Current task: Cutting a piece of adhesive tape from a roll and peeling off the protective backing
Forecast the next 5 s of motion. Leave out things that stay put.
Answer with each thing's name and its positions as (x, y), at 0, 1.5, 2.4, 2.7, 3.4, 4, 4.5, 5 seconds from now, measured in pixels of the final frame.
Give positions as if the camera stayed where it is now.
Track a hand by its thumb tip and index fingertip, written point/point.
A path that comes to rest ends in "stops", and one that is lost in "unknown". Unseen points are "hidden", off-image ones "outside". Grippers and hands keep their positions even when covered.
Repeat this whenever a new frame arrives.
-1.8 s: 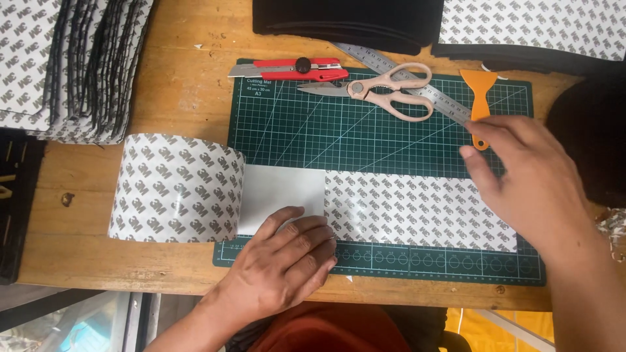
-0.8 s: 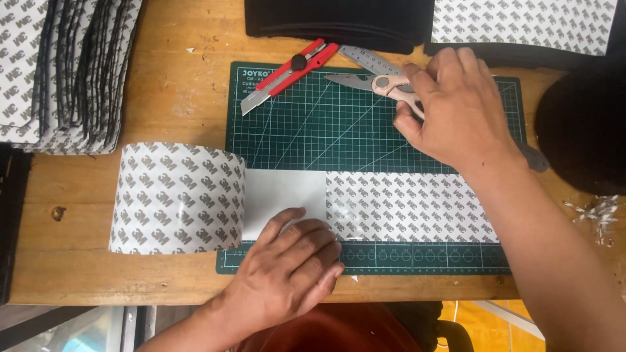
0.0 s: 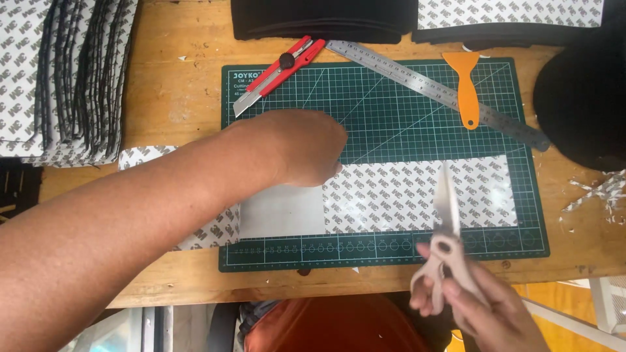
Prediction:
beige-handled scissors: (448, 252) (361, 297) (344, 269) (327, 261) (319, 257) (320, 253) stops
rectangular piece of 3M tape: (419, 196) (410, 185) (401, 180) (399, 180) (397, 179) stops
left hand: (336, 166)/(314, 170) (320, 151)/(315, 169) (314, 147)/(312, 166) (315, 145)/(308, 164) (316, 144)/(301, 156) (311, 143)/(299, 151) stops
right hand: (448, 288)/(421, 246) (370, 302)/(351, 328) (340, 280)/(327, 297) (341, 315)/(326, 260) (335, 308)/(320, 261) (332, 298)/(323, 256) stops

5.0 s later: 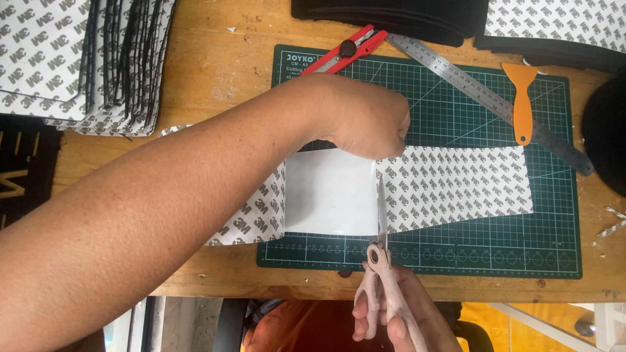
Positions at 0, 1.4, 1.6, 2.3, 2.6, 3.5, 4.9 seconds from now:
right hand: (397, 312)/(366, 262) (388, 302)/(370, 266) (388, 301)/(371, 263) (387, 301)/(372, 264) (385, 304)/(370, 264) (384, 302)/(372, 265) (390, 310)/(367, 278)

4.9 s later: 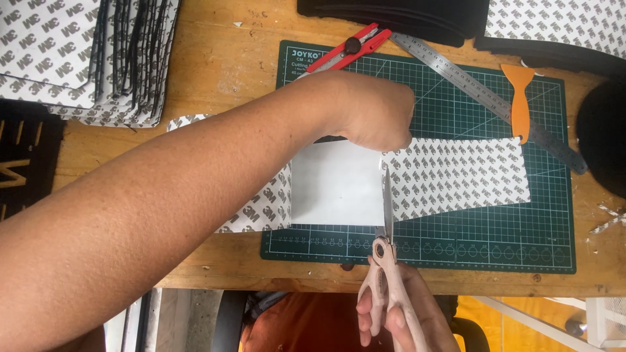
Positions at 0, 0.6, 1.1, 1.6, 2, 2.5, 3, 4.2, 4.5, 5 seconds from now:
beige-handled scissors: (384, 255) (387, 241) (385, 235) (383, 234) (384, 234) (383, 234) (383, 234) (385, 234) (385, 234) (387, 228)
left hand: (386, 133)/(377, 136) (402, 136)/(379, 140) (406, 136)/(380, 147) (400, 139)/(380, 145) (394, 138)/(378, 143) (396, 139)/(379, 144) (395, 140)/(379, 143) (392, 136)/(381, 144) (390, 136)/(381, 142) (400, 135)/(387, 140)
right hand: (392, 302)/(368, 272) (395, 281)/(371, 243) (391, 268)/(367, 234) (387, 268)/(366, 234) (387, 269)/(365, 233) (385, 269)/(366, 234) (384, 269)/(365, 237) (384, 268)/(365, 235) (384, 266)/(365, 234) (387, 268)/(370, 240)

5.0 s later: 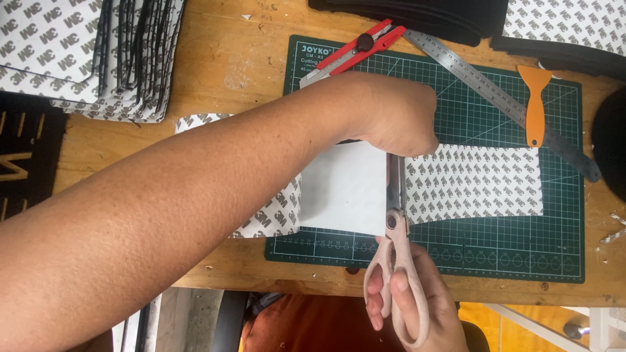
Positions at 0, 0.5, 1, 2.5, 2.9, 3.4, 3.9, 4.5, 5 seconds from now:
beige-handled scissors: (397, 235) (403, 235) (382, 252) hidden (605, 175) stops
roll of 3M tape: (274, 213) (274, 213) (274, 213) (239, 163) (231, 157) (226, 153) (226, 158) stops
rectangular piece of 3M tape: (473, 182) (484, 181) (500, 169) (535, 188) (505, 175) (496, 157) (505, 150) (486, 150) (477, 145)
left hand: (415, 139)/(401, 144) (410, 140)/(400, 151) (413, 138)/(420, 157) (280, 256)/(181, 182) (212, 222)/(159, 188) (192, 218)/(147, 172) (202, 207)/(156, 173) (200, 197)/(173, 171) (200, 199)/(170, 174)
right hand: (396, 275)/(378, 245) (406, 277)/(386, 245) (394, 327)/(384, 262) unknown

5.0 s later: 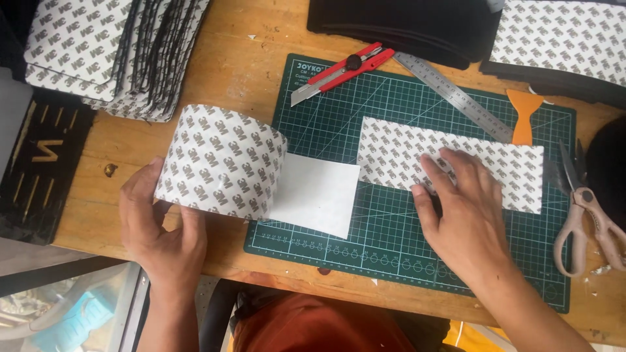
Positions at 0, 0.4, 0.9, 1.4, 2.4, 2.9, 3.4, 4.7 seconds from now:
roll of 3M tape: (222, 162) (225, 162) (224, 161) (224, 160) (207, 155) (197, 149) (202, 156) (210, 166)
rectangular piece of 3M tape: (450, 164) (441, 127) stops
left hand: (184, 191)/(158, 167) (186, 193)/(160, 168) (188, 194)/(160, 166) (189, 192)/(160, 166) (161, 201)/(114, 163) (156, 201)/(117, 167) (169, 200)/(153, 192) (186, 200)/(158, 179)
right hand: (416, 191)/(424, 158) (401, 175)/(402, 166) (356, 203)/(355, 214) (360, 202)/(360, 210) (429, 219)/(430, 235) (471, 229)/(473, 246) (499, 232)/(497, 247) (512, 232)/(510, 243)

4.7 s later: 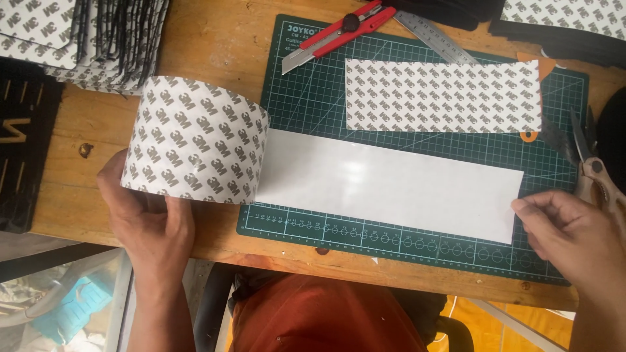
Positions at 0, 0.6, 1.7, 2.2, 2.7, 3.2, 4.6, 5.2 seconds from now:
roll of 3M tape: (196, 140) (197, 141) (197, 144) (197, 145) (201, 145) (203, 144) (213, 146) (214, 143)
left hand: (170, 177)/(137, 155) (173, 181)/(139, 158) (174, 189)/(137, 164) (175, 188)/(137, 163) (178, 182)/(139, 161) (183, 185)/(140, 159) (190, 188)/(144, 156) (177, 309)/(216, 282)
right hand: (517, 204)/(514, 216) (515, 206)/(513, 220) (521, 206)/(530, 230) (537, 203)/(532, 218) (532, 200)/(534, 212) (536, 199)/(535, 220) (556, 113)/(567, 114) (448, 127)/(461, 107)

